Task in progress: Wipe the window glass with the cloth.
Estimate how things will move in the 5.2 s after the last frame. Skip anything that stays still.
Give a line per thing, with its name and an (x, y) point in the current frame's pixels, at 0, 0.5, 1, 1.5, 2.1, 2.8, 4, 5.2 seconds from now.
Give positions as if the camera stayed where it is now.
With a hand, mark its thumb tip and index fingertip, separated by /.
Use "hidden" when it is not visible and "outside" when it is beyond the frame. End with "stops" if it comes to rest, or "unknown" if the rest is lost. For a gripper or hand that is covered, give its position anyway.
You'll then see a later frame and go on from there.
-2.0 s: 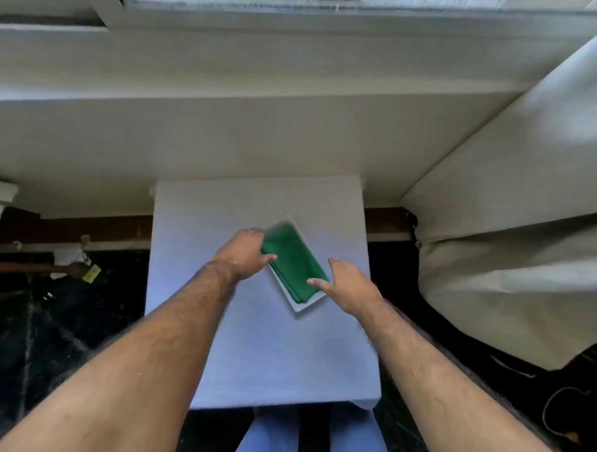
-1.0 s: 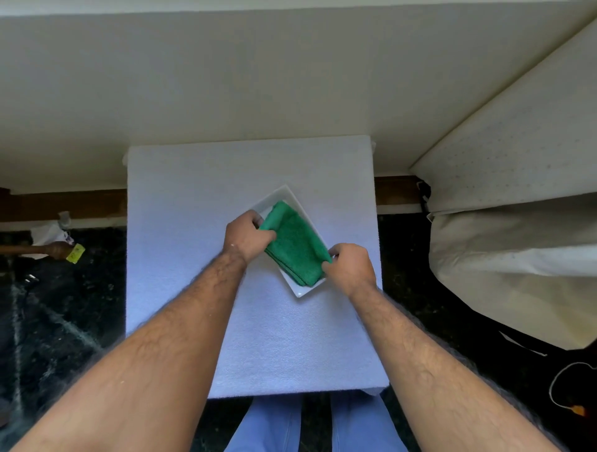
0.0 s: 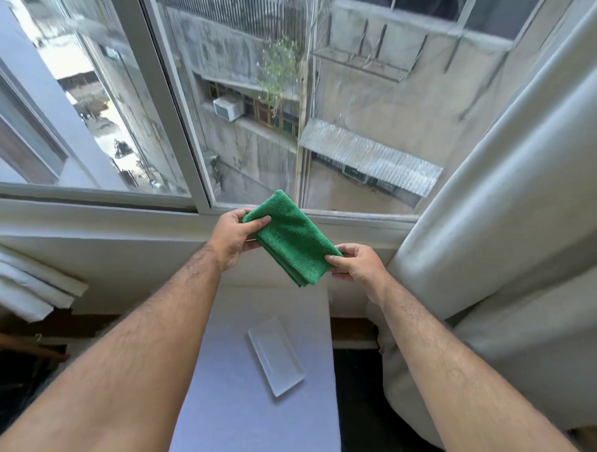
folded green cloth: (292, 239) (304, 99) outside outside outside outside outside outside
left hand: (271, 221)/(267, 216) (273, 38)/(265, 36) outside outside outside outside outside outside
right hand: (327, 262)/(326, 255) (348, 150)/(348, 147) outside outside outside outside outside outside

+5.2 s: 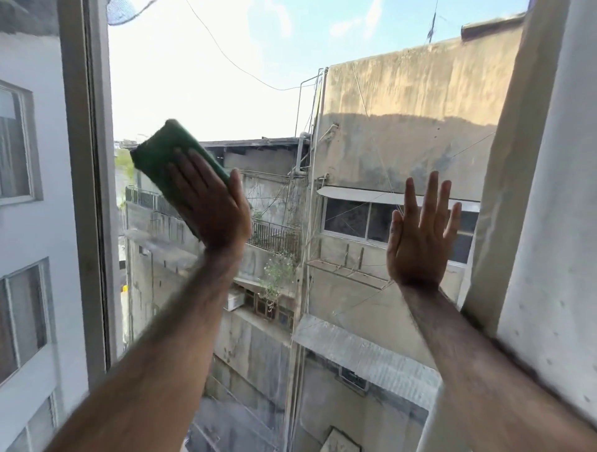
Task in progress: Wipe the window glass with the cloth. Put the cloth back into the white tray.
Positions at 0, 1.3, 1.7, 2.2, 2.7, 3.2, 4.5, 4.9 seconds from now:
folded green cloth: (182, 172) (265, 253) (296, 114) (198, 228) (288, 106) (265, 206) (266, 211) (216, 292)
left hand: (230, 166)/(189, 157) (290, 280)/(278, 245) (338, 128)/(313, 96) (234, 246)/(212, 213) (328, 133)/(303, 95) (297, 227)/(282, 191) (249, 172)/(233, 160) (170, 267)/(164, 267)
right hand: (403, 209)/(420, 176) (402, 209)/(420, 175) (403, 210)/(419, 176) (404, 210)/(421, 175) (404, 209)/(420, 176) (404, 209)/(420, 177) (266, 256)/(291, 230) (252, 293)/(258, 287)

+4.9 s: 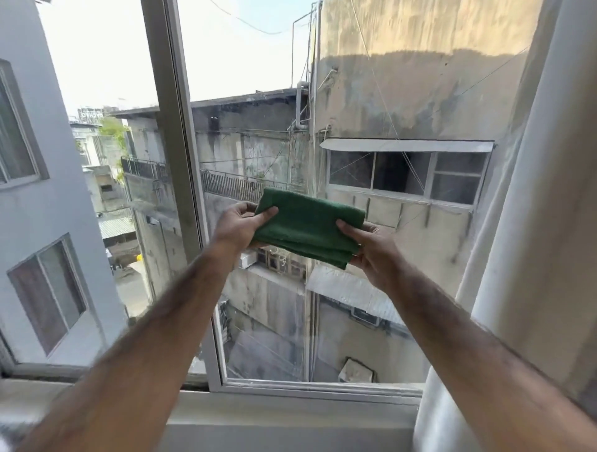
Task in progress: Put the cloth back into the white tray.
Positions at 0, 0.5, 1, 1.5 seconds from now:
folded green cloth: (309, 227) (300, 358) outside outside
left hand: (276, 211)/(266, 213) (266, 357)/(266, 352) outside outside
right hand: (337, 225)/(335, 223) (326, 364)/(327, 358) outside outside

